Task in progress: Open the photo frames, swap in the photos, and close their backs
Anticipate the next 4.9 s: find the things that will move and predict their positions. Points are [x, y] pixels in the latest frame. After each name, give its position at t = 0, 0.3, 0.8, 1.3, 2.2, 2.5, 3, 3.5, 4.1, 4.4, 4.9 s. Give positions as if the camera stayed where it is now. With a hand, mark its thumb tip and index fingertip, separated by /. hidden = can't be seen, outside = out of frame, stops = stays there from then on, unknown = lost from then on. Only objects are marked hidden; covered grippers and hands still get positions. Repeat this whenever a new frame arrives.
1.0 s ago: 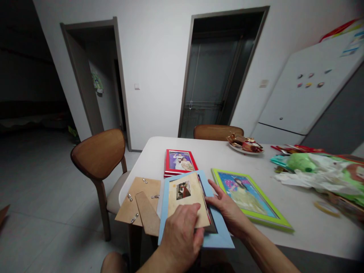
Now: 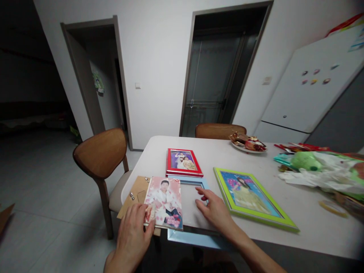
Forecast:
brown backing board of the blue frame: [135, 197] [135, 197] [135, 197] [135, 197] [135, 197] [135, 197] [135, 197] [144, 196] [185, 208] [193, 208] [193, 208]
pink photo with cream back: [164, 202] [163, 199] [186, 200] [194, 204] [193, 207] [193, 206] [191, 207] [193, 208] hidden hidden hidden
left hand: [151, 219]/[151, 208] [167, 225]/[171, 200] [174, 202]/[171, 189] [184, 236]/[185, 214] [185, 235]/[192, 221] [186, 235]/[192, 222] [168, 243]/[172, 212] [129, 218]/[130, 200] [181, 231]/[176, 208] [186, 231]/[186, 219] [189, 249]/[186, 229]
right hand: [198, 200]/[195, 188] [176, 196]/[178, 178] [199, 193]/[198, 182] [203, 191]/[200, 182] [200, 198]/[198, 191] [198, 199]/[196, 191] [187, 207]/[184, 197] [138, 227]/[143, 207] [213, 236]/[199, 216] [218, 237]/[203, 220] [210, 204]/[203, 198]

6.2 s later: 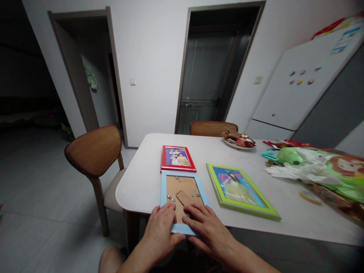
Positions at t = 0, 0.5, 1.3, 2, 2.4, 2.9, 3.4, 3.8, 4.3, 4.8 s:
light blue photo frame: [185, 203] [185, 203] [185, 208] [196, 188] [241, 182] [239, 183] stops
brown backing board of the blue frame: [185, 200] [185, 200] [185, 200] [198, 184] hidden hidden hidden hidden hidden hidden
large red photo frame: [177, 157] [177, 157] [177, 157] [177, 157] [177, 157] [177, 157] [178, 158] [174, 176] [169, 175] [147, 191]
purple wedding photo with cream back: [177, 156] [177, 156] [177, 156] [177, 156] [177, 156] [177, 156] [178, 157] [173, 175] [168, 174] hidden
left hand: [181, 238]/[179, 221] [180, 240]/[178, 218] [179, 245]/[176, 217] [196, 219]/[197, 211] [222, 192]/[215, 173] [215, 196]/[214, 181] [176, 186]/[177, 173] [186, 196]/[191, 190] [178, 194]/[181, 176] [142, 199]/[127, 186]
right hand: [193, 240]/[181, 220] [180, 207]/[173, 202] [178, 179]/[180, 182] [209, 186]/[200, 184] [252, 179]/[246, 173] [251, 178]/[249, 172] [187, 175]/[183, 168] [194, 196]/[190, 183] [190, 176]/[185, 169] [174, 193]/[173, 183]

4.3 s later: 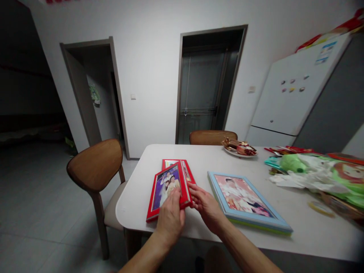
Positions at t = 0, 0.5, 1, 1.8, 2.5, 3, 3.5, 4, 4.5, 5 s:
large red photo frame: [169, 189] [146, 207] [181, 220] [182, 219] [182, 219] [181, 219] [181, 218] [181, 218] [187, 242] [184, 220]
brown backing board of the large red frame: hidden [150, 206] [181, 218] [181, 216] [181, 216] [181, 216] [181, 216] [181, 215] [172, 208] [136, 211]
purple wedding photo with cream back: [168, 188] hidden hidden hidden hidden hidden hidden hidden hidden [183, 216]
left hand: [178, 210]/[181, 189] [141, 216]/[126, 202] [167, 256]/[159, 225] [168, 260]/[168, 228] [166, 259]/[167, 242] [167, 261]/[166, 242] [167, 259]/[166, 243] [167, 261]/[167, 230] [165, 220]/[161, 203] [127, 210]/[128, 204]
right hand: [189, 190]/[184, 182] [175, 209]/[174, 198] [194, 224]/[192, 212] [194, 209]/[190, 209] [164, 207]/[164, 211] [174, 195]/[175, 195] [187, 236]/[177, 231] [184, 228]/[179, 212] [181, 214]/[175, 203] [200, 211]/[197, 198]

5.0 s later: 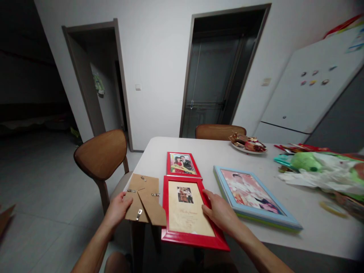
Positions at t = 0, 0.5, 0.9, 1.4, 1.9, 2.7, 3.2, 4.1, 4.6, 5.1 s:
large red photo frame: [190, 211] [196, 208] [197, 207] [195, 212] [198, 214] [198, 214] [198, 214] [198, 214] [198, 214] [197, 210]
brown backing board of the large red frame: [144, 199] [140, 198] [140, 198] [140, 198] [140, 198] [140, 198] [140, 198] [144, 199] [148, 193] [192, 207]
purple wedding photo with cream back: [188, 207] [193, 204] [189, 196] [162, 203] [163, 204] [183, 201] [194, 206] [192, 206] [195, 206] hidden
left hand: [133, 198]/[133, 193] [160, 215]/[163, 198] [198, 223]/[196, 193] [147, 216]/[145, 200] [151, 220]/[152, 205] [173, 203]/[168, 190] [182, 232]/[181, 210] [148, 231]/[153, 205] [134, 211]/[138, 196] [183, 231]/[187, 219]
right hand: [206, 204]/[203, 191] [211, 198]/[212, 182] [204, 190]/[209, 174] [210, 203]/[206, 193] [192, 201]/[188, 189] [197, 194]/[193, 184] [202, 193]/[195, 183] [190, 196]/[187, 188] [153, 217]/[151, 196] [211, 227]/[200, 214]

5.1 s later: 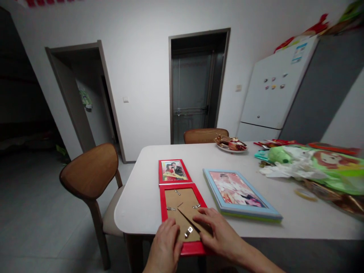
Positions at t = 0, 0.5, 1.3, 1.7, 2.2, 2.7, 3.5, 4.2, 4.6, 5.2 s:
left hand: [178, 241]/[181, 227] [181, 257]/[182, 242] [183, 255]/[182, 235] [181, 255]/[180, 234] [181, 257]/[178, 227] [179, 257]/[176, 225] [179, 258]/[177, 226] [180, 261]/[178, 229] [181, 261]/[178, 229] [190, 267]/[189, 238]
right hand: [204, 232]/[193, 220] [202, 211]/[196, 208] [189, 240]/[184, 240] [191, 248]/[183, 243] [174, 213]/[171, 214] [168, 209]/[169, 213] [169, 210]/[169, 214] [172, 210]/[168, 213] [179, 191]/[181, 194] [188, 191]/[185, 193]

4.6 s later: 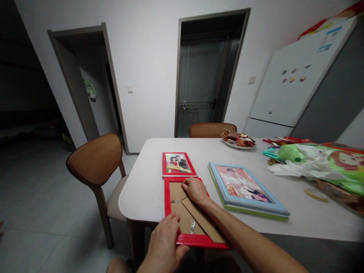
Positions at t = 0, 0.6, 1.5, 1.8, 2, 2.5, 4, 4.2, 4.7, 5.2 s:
large red photo frame: [191, 211] [193, 212] [191, 211] [193, 198] [217, 196] [251, 179] [248, 184] stops
brown backing board of the large red frame: [189, 208] [189, 208] [189, 207] [193, 196] [212, 193] hidden hidden hidden hidden hidden
small red photo frame: [179, 165] [179, 165] [179, 165] [179, 165] [179, 165] [179, 165] [175, 177] [168, 191] [178, 198] [179, 199]
left hand: [183, 248]/[181, 219] [192, 255]/[192, 228] [185, 247]/[189, 220] [192, 235]/[194, 222] [219, 230]/[211, 218] [229, 194]/[230, 180] [174, 201]/[172, 181] [164, 198]/[149, 181] [163, 223]/[156, 205] [168, 228]/[168, 214]
right hand: [183, 183]/[184, 186] [192, 184]/[189, 185] [201, 232]/[191, 207] [217, 200]/[206, 194] [201, 204]/[192, 204] [264, 177]/[263, 172] [195, 191]/[192, 179] [184, 197]/[180, 183] [183, 211]/[178, 200] [175, 211]/[171, 212]

